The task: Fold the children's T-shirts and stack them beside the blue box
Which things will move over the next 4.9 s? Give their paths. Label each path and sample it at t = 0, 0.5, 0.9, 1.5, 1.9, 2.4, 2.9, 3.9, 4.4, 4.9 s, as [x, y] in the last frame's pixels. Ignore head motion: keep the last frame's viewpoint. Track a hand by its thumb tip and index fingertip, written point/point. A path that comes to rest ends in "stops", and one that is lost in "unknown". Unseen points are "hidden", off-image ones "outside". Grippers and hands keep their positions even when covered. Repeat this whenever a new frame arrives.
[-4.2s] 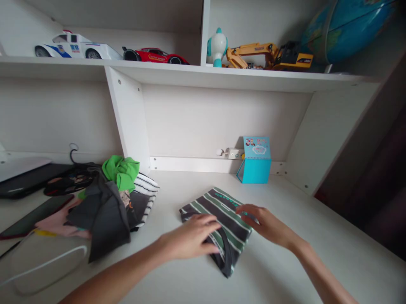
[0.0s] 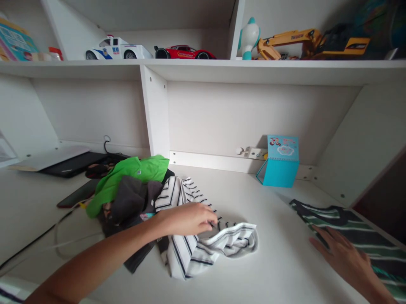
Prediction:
white T-shirt with black stripes: [197, 235] [203, 235] [248, 190] [237, 190] [233, 261] [241, 241] [236, 239] [237, 216] [236, 230] hidden
left hand: [209, 229]/[215, 231] [200, 263]/[196, 253] [194, 186]/[196, 186] [152, 106]/[159, 103] [220, 169]/[222, 169] [202, 160]/[200, 161] [189, 159]/[184, 161] [183, 235]/[184, 246] [227, 201]/[224, 188] unknown
right hand: [307, 238]/[304, 225] [232, 226]/[233, 232] [287, 170]/[287, 173] [400, 162]/[375, 158] [250, 257]/[236, 226] [295, 224]/[292, 223] [297, 184]/[307, 190] [317, 273]/[309, 271] [262, 210]/[262, 199] unknown

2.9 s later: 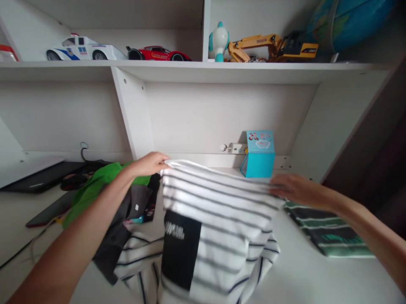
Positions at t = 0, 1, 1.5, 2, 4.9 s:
white T-shirt with black stripes: [213, 232] [219, 212] [220, 225] hidden [236, 222]
left hand: [168, 161]/[164, 163] [168, 237]/[170, 248] [211, 198]/[208, 186] unknown
right hand: [267, 175]/[275, 179] [288, 250]/[282, 250] [243, 202]/[243, 192] unknown

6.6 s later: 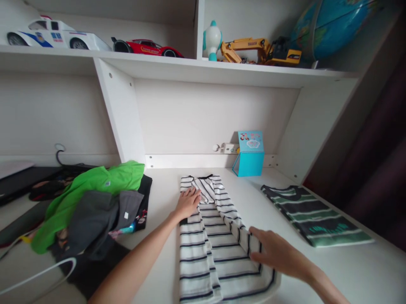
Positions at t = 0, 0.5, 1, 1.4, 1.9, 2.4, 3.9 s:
white T-shirt with black stripes: [216, 236] [216, 235] [209, 224] [212, 227] [219, 239] [221, 237] [219, 206]
right hand: [252, 249]/[246, 235] [217, 194]/[215, 186] [206, 185]/[208, 178] [218, 218]/[213, 204] unknown

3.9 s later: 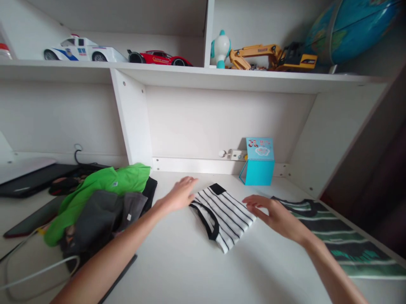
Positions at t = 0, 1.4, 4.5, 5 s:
white T-shirt with black stripes: [222, 215] [232, 215] [369, 231] [331, 238]
left hand: [195, 197]/[202, 183] [206, 203]/[205, 204] [313, 253]/[298, 227] unknown
right hand: [248, 209]/[243, 206] [244, 213]/[248, 215] [314, 236]/[300, 226] unknown

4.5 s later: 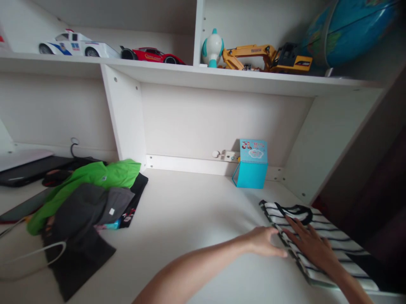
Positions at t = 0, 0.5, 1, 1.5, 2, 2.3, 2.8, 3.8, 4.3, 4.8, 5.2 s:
white T-shirt with black stripes: [320, 241] [300, 243] stops
dark gray T-shirt: hidden hidden [81, 208] [208, 243] [213, 226] [213, 171] [205, 207] [201, 218] [200, 245] [197, 235] [203, 248]

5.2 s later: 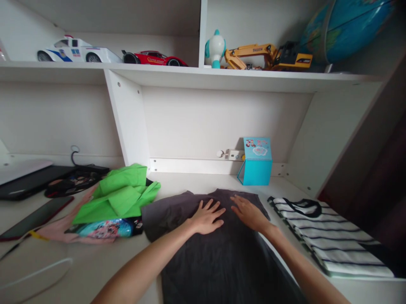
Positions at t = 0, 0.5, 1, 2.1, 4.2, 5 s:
dark gray T-shirt: [219, 249] [217, 242] [221, 237] [220, 247] [228, 237] [233, 245]
left hand: [224, 222]/[226, 210] [181, 191]/[180, 188] [192, 191]/[192, 185] [198, 197]/[194, 189] [171, 179]/[170, 180] [206, 200]/[204, 194]
right hand: [232, 212]/[229, 205] [233, 201]/[238, 193] [233, 195]/[239, 189] outside [213, 280]/[205, 287] unknown

